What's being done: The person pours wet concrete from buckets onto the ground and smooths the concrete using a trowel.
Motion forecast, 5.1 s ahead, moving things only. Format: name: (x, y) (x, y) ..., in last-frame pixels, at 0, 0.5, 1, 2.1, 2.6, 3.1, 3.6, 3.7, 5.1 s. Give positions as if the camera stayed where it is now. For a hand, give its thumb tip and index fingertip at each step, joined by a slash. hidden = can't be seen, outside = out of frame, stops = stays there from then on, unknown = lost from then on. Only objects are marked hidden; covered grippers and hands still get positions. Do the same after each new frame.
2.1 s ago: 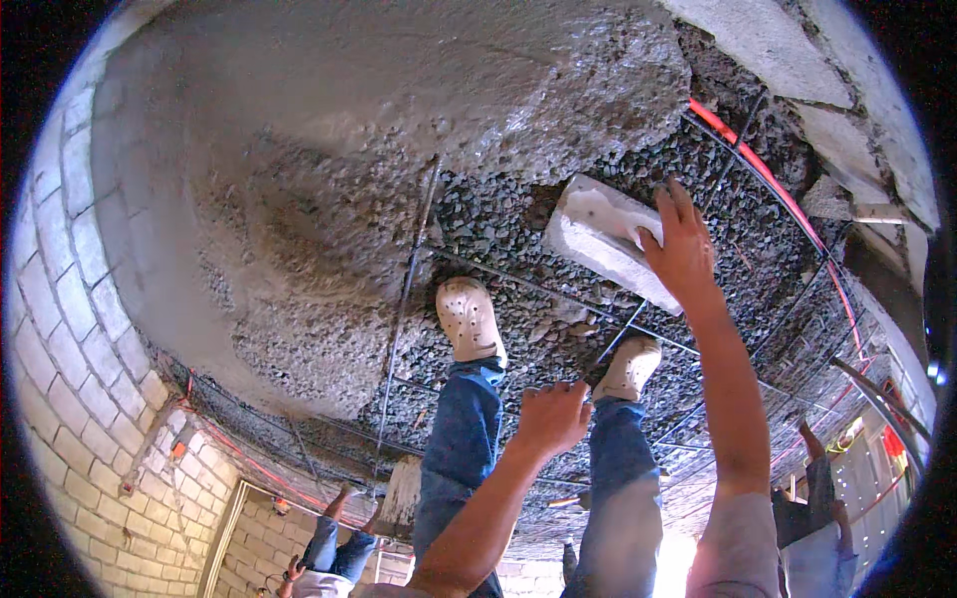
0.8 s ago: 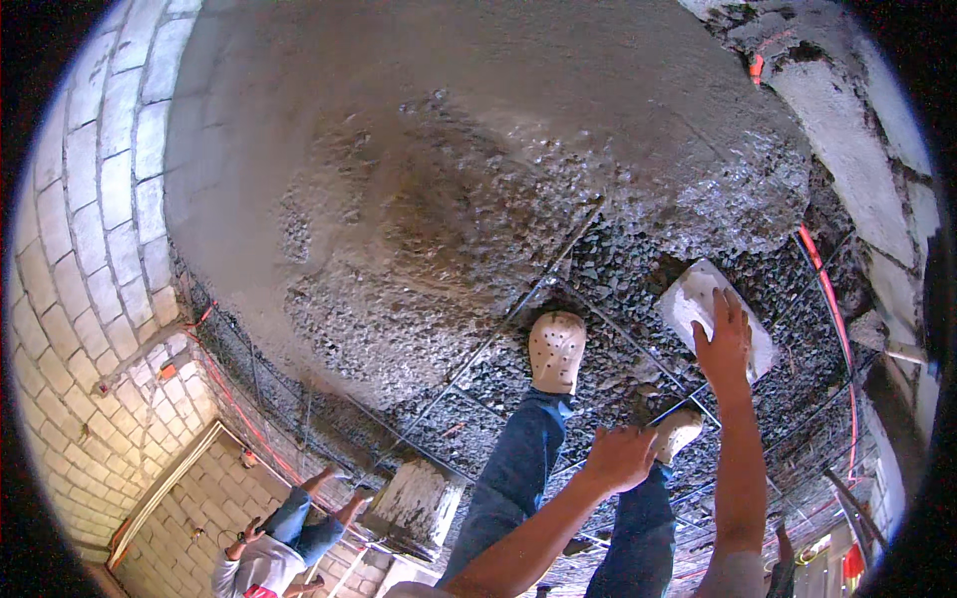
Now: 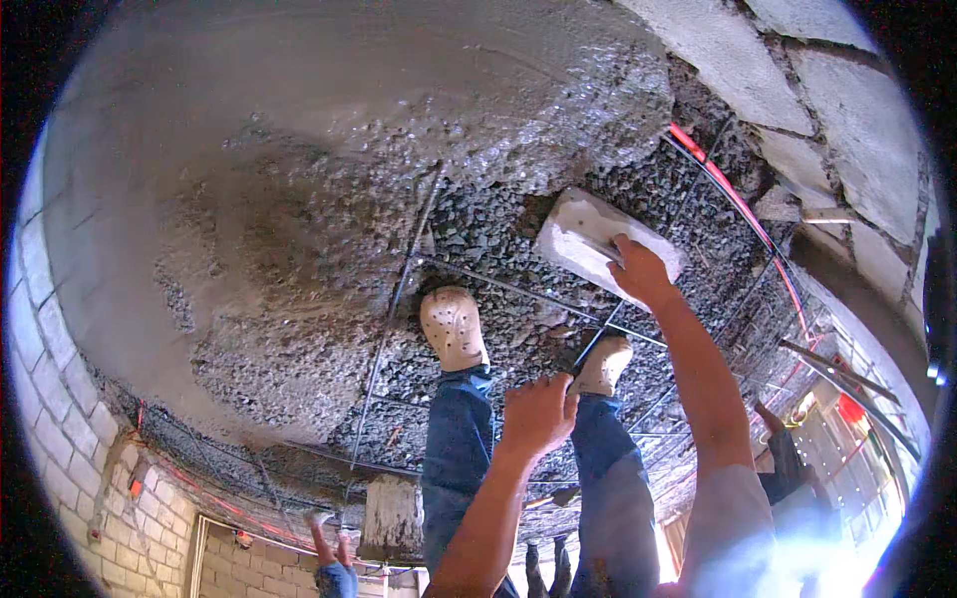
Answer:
rectangular concrete trowel: (607, 248) (588, 217) (646, 251) (678, 253) (678, 253) (678, 253) hidden hidden hidden
left hand: (574, 401)/(565, 386) (565, 393)/(554, 378) (552, 389)/(542, 375) outside/(649, 539) (814, 593)/(859, 535) (790, 580)/(814, 550) (742, 582)/(750, 567) (739, 583)/(745, 568) (652, 537)/(662, 516)
right hand: (611, 266)/(617, 243) (611, 245)/(611, 218) (656, 265)/(651, 245) (780, 552)/(799, 521) (601, 594)/(602, 585) (642, 577)/(633, 569) outside outside (356, 557)/(338, 539)

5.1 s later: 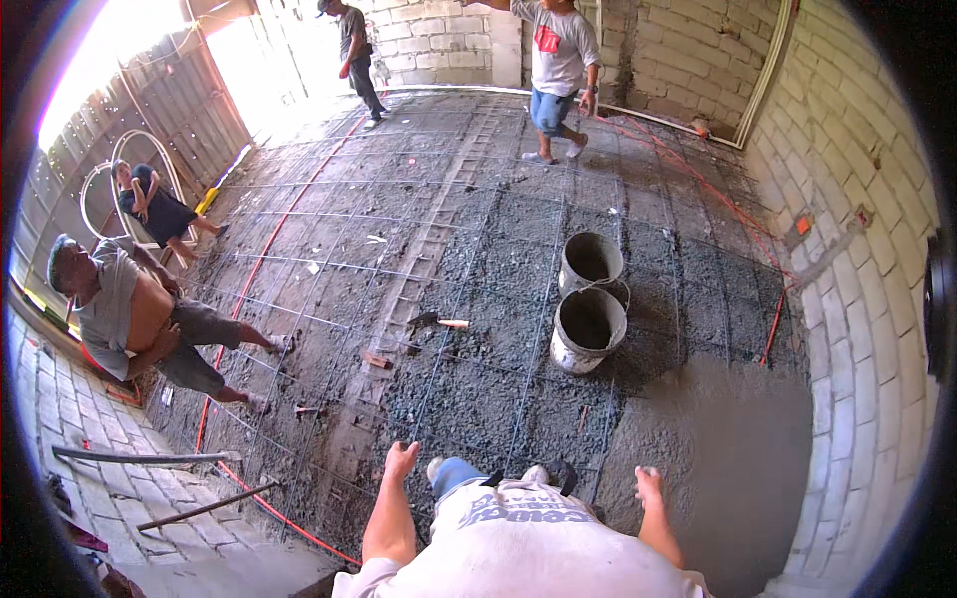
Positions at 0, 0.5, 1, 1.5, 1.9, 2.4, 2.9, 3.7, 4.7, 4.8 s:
left hand: (421, 442)/(411, 446) (413, 436)/(403, 442) (416, 432)/(410, 437) (404, 466)/(397, 474) (409, 456)/(401, 465) (407, 407)/(395, 409) (471, 389)/(434, 342) (469, 403)/(421, 342) (500, 268)/(458, 195) (564, 354)/(551, 284)
right hand: (639, 470)/(644, 472) (627, 503)/(630, 506) (641, 480)/(641, 486) (636, 476)/(638, 479) (640, 488)/(642, 491) (633, 473)/(635, 477) (630, 456)/(631, 460) (624, 440)/(626, 444) (634, 447)/(637, 452) (633, 445)/(637, 450)

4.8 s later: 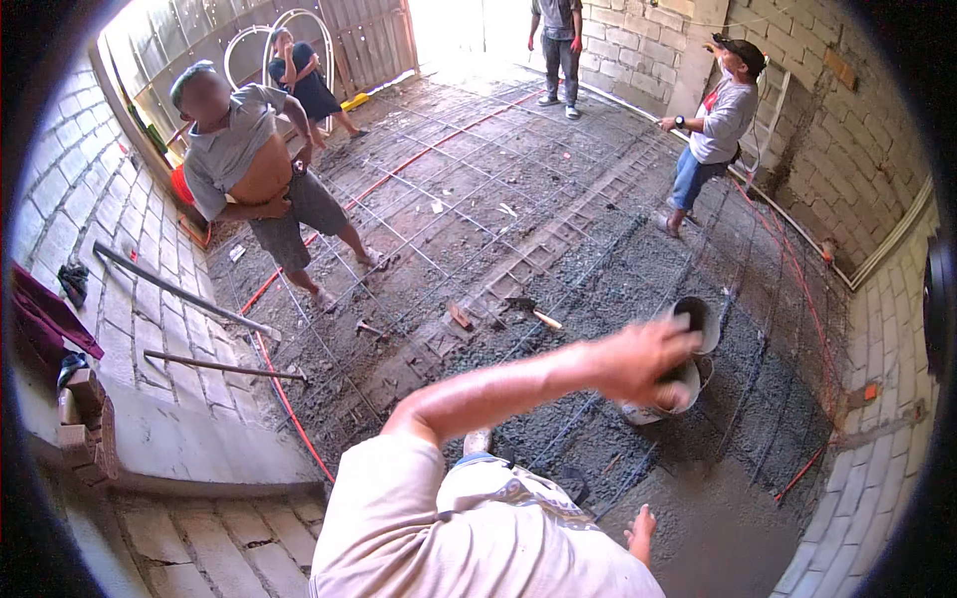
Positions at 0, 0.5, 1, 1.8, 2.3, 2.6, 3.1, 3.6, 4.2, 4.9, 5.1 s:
left hand: (678, 391)/(691, 326) (593, 438)/(593, 395) (582, 433)/(573, 391) (586, 434)/(580, 391) (580, 433)/(574, 390) (538, 399)/(523, 372) (411, 429)/(393, 438) (427, 409)/(409, 413) (420, 430)/(400, 436) (437, 419)/(416, 418) (430, 427)/(409, 425)
right hand: (645, 503)/(644, 509) (639, 501)/(636, 508) (648, 492)/(646, 497) (645, 499)/(644, 506) (641, 505)/(638, 510) (636, 519)/(636, 525) (656, 528)/(654, 538) (645, 460)/(647, 459) (631, 523)/(634, 528) (616, 570)/(610, 576) (617, 570)/(610, 576)

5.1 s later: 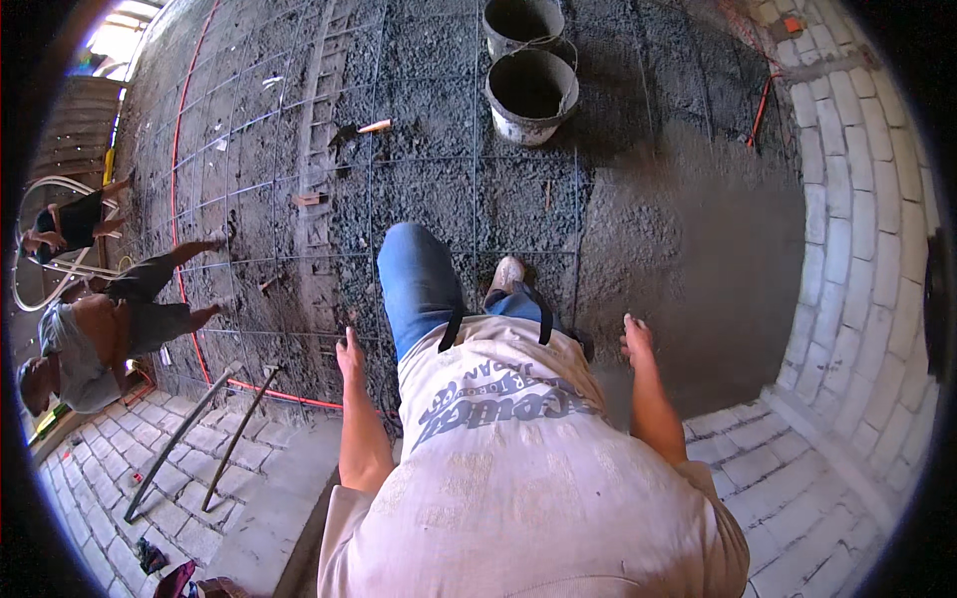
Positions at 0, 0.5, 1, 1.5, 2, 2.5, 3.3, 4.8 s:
white bucket with wire handle: (531, 96) (531, 96) (531, 96) (531, 96) (536, 95) (535, 100) (519, 110) (535, 288)
left hand: (350, 329)/(342, 338) (343, 253)/(343, 268) (285, 220)/(286, 231) (367, 368)/(358, 382) (376, 326)/(369, 337) (306, 356)/(311, 369) (323, 295)/(319, 294) (489, 224)/(470, 230)
right hand: (626, 318)/(626, 324) (634, 254)/(638, 262) (605, 109)/(624, 119) (574, 60)/(600, 67) (533, 74)/(540, 88) (543, 70)/(548, 81) (527, 95)/(537, 108) (576, 321)/(584, 340)

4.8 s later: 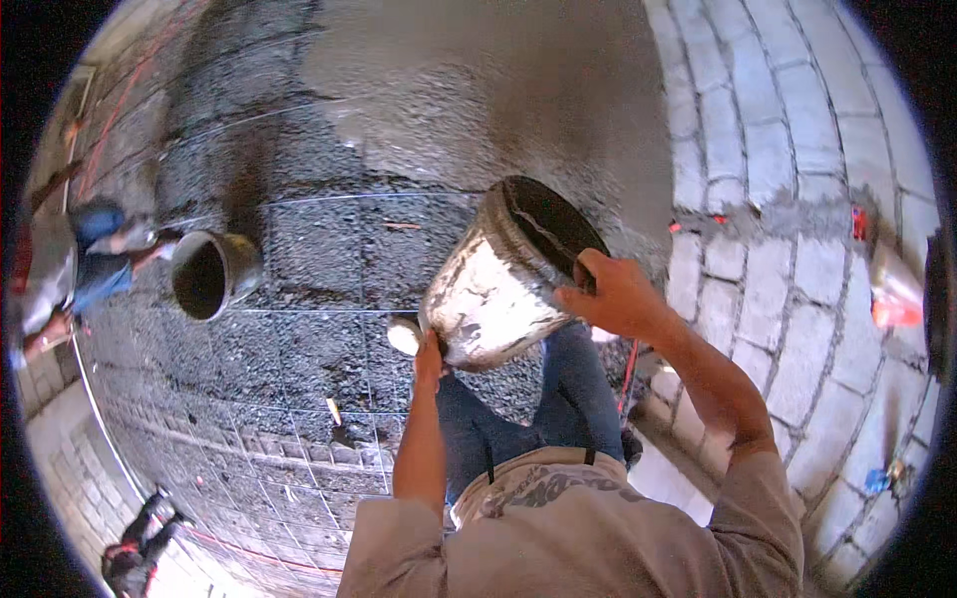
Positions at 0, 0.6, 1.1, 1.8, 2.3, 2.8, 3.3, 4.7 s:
white bucket with wire handle: (508, 277) (417, 214) (405, 186) (373, 137) (341, 105) (361, 106) (344, 152) (292, 204)
left hand: (431, 326)/(438, 337) (395, 281)/(407, 296) (374, 210)/(380, 229) (339, 100)/(321, 111) (322, 30)/(302, 30) (271, 42)/(254, 44) (283, 127)/(276, 124) (397, 438)/(410, 443)
right hand: (567, 297)/(590, 274) (430, 160)/(442, 140) (421, 117)/(435, 101) (439, 92)/(458, 90) (405, 75)/(420, 74) (369, 106)/(382, 114) (367, 157)/(375, 161) (219, 166)/(230, 163)

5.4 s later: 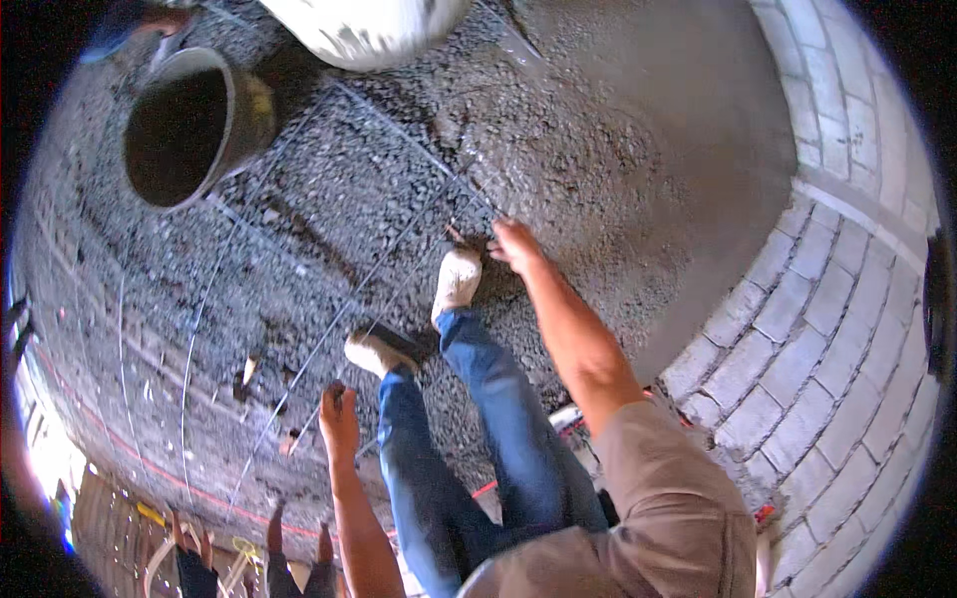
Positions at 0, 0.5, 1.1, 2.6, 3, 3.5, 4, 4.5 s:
gray bucket with yellow label: (196, 127) (196, 127) (196, 127) (180, 138) (296, 194) (329, 189) (333, 185) (348, 188)
left hand: (349, 389)/(345, 386) (405, 334)/(379, 313) (288, 422)/(273, 420) (193, 413)/(203, 406) (240, 284)/(248, 285) (292, 213)/(271, 221) (269, 249)/(277, 252) (301, 285)/(319, 287)
right hand: (495, 216)/(497, 220) (506, 192)/(495, 201) (453, 253)/(469, 235) (208, 138)/(218, 152) (316, 209)/(314, 222) (352, 212)/(353, 230) (320, 239)/(325, 205) (325, 234)/(335, 201)

